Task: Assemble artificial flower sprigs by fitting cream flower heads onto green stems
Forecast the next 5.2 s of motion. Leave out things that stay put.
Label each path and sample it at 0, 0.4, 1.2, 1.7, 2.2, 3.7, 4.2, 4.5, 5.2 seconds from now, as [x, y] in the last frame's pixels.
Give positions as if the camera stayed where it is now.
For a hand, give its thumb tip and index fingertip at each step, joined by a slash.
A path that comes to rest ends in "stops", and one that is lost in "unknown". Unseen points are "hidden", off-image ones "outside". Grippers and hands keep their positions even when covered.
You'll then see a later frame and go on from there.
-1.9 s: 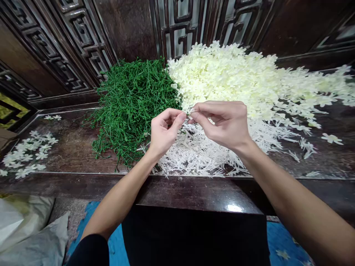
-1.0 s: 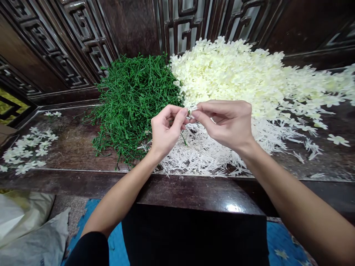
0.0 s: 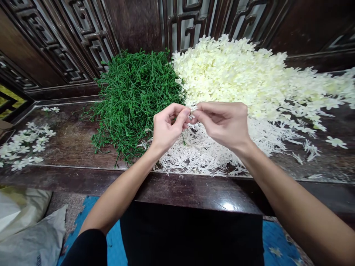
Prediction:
green plastic stem: [183, 135] [181, 136] [182, 135] [191, 112] [179, 129] [171, 111] hidden hidden hidden
cream flower head: [193, 110] [197, 108] [196, 111] [195, 112] [191, 104] [173, 101] hidden hidden hidden
cream flower head: hidden hidden hidden hidden hidden hidden [191, 108] [183, 105] [185, 109]
left hand: [195, 109]/[189, 116] [194, 107]/[190, 114] [195, 109]/[189, 116] [193, 113]/[191, 121] [188, 105]/[188, 113] [189, 112]/[170, 117] [192, 112]/[191, 116] [185, 107]/[182, 112] [187, 114]/[183, 112]
right hand: [192, 114]/[192, 125] [188, 118]/[189, 107] [195, 115]/[194, 123] [194, 116]/[198, 129] [202, 111]/[202, 97] [203, 106]/[204, 103] [192, 116]/[197, 111] [194, 135]/[192, 131] [193, 121]/[192, 115]

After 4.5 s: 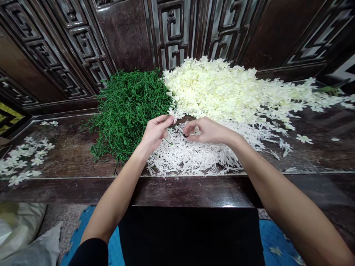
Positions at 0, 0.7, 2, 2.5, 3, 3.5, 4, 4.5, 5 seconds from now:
cream flower head: hidden hidden hidden hidden hidden [175, 120] [173, 115] [171, 111] [168, 106]
cream flower head: [174, 115] [176, 118] [179, 120] [179, 121] [179, 122] [182, 121] [179, 119] [181, 121] [183, 121]
left hand: [176, 116]/[174, 121] [178, 122]/[175, 120] [184, 128]/[179, 123] [184, 127]/[180, 124] [181, 129]/[177, 120] [181, 127]/[176, 119] [179, 125]/[174, 118] [181, 126]/[173, 119] [169, 114]/[162, 110]
right hand: [185, 140]/[184, 137] [183, 127]/[183, 123] [182, 125]/[185, 122] [182, 125]/[191, 126] [177, 135]/[181, 117] [178, 129]/[180, 121] [177, 127]/[180, 126] [175, 130]/[176, 124] [178, 126]/[181, 127]

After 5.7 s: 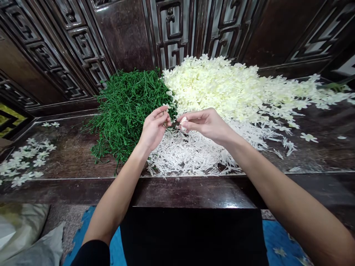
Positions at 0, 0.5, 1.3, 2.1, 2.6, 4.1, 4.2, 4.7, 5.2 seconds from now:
green plastic stem: hidden hidden [180, 118] [179, 120] [179, 121] [179, 121] [178, 120] [177, 123] [165, 111]
cream flower head: [184, 122] [182, 126] [189, 114] [184, 118] [183, 119] [181, 119] [181, 119] [179, 122] [168, 107]
left hand: [168, 115]/[167, 108] [167, 114]/[160, 107] [178, 117]/[179, 119] [178, 116]/[177, 120] [179, 118]/[178, 121] [178, 116]/[179, 119] [178, 116]/[178, 117] [176, 118]/[176, 122] [164, 106]/[166, 109]
right hand: [179, 127]/[178, 126] [178, 131]/[177, 132] [185, 115]/[187, 115] [180, 121]/[182, 126] [179, 122]/[181, 127] [178, 122]/[180, 127] [178, 121]/[181, 126] [180, 124]/[180, 132] [201, 95]/[197, 98]

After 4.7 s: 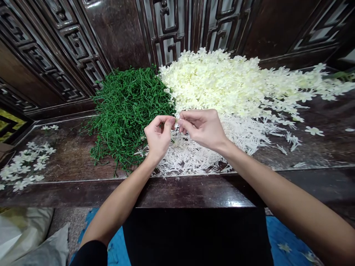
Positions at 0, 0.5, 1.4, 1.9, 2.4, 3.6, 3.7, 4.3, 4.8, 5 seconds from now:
green plastic stem: [175, 121] [162, 110] hidden hidden hidden hidden hidden hidden hidden hidden
cream flower head: [178, 120] [166, 106] [58, 148] stops
left hand: [174, 116]/[174, 121] [160, 104]/[162, 108] [65, 145]/[70, 140] [135, 169]/[143, 166] [144, 125]/[154, 126] [180, 127]/[179, 124] [176, 125]/[176, 123] [176, 130]/[178, 126] [183, 132]/[181, 129] [184, 133]/[181, 127]
right hand: [178, 123]/[178, 131] [198, 91]/[195, 95] [193, 119]/[191, 123] [194, 119]/[192, 122] [199, 114]/[193, 118] [177, 125]/[181, 126] [177, 126]/[182, 130] [192, 149]/[187, 144] [183, 126]/[180, 122] [180, 128]/[182, 126]

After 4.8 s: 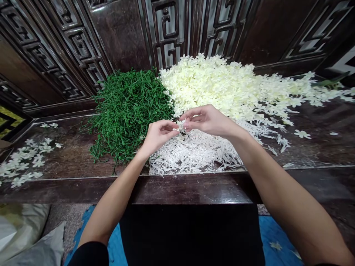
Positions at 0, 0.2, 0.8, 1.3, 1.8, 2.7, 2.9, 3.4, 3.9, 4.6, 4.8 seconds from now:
cream flower head: [180, 127] [178, 128] [179, 128] [177, 124] [178, 124] [177, 124] [176, 122] [176, 122] [176, 123] [180, 119] [182, 117]
left hand: [180, 133]/[179, 129] [182, 133]/[179, 127] [180, 132]/[177, 126] [181, 127]/[172, 118] [181, 127]/[173, 121] [179, 127]/[176, 123] [178, 126]/[176, 120] [176, 126]/[174, 120] [176, 128]/[173, 120] [160, 137]/[165, 131] [162, 129]/[165, 123]
right hand: [181, 127]/[178, 122] [178, 128]/[180, 126] [177, 122]/[179, 119] [177, 126]/[180, 125] [175, 128]/[179, 122] [176, 127]/[179, 124] [176, 126]/[180, 123] [176, 118]/[176, 112] [172, 130]/[173, 129] [176, 124]/[178, 126] [176, 122]/[180, 124]

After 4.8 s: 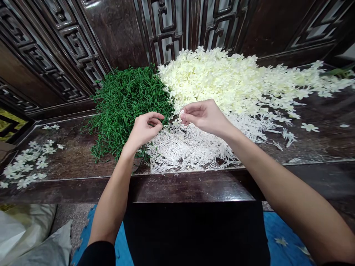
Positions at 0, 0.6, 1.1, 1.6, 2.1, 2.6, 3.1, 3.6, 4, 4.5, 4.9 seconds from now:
cream flower head: [182, 114] [179, 116] [183, 111] [181, 114] [178, 118] stops
green plastic stem: [164, 124] [178, 134] [178, 129] [175, 131] [176, 129] [175, 127] [172, 124] [173, 122] [172, 123] [171, 121] [172, 119]
left hand: [162, 127]/[165, 121] [177, 129]/[177, 126] [180, 133]/[179, 125] [175, 123]/[176, 121] [176, 123]/[175, 120] [176, 119]/[174, 122] [175, 119]/[174, 122] [173, 116]/[173, 124] [172, 118]/[171, 127] [171, 115]/[171, 125] [172, 115]/[170, 119]
right hand: [176, 120]/[179, 121] [173, 121]/[178, 123] [179, 116]/[182, 116] [175, 119]/[179, 121] [176, 122]/[175, 125] [177, 120]/[175, 124] [176, 119]/[173, 123] [174, 120]/[173, 127] [175, 121]/[175, 130] [171, 121]/[172, 123] [171, 121]/[173, 123]

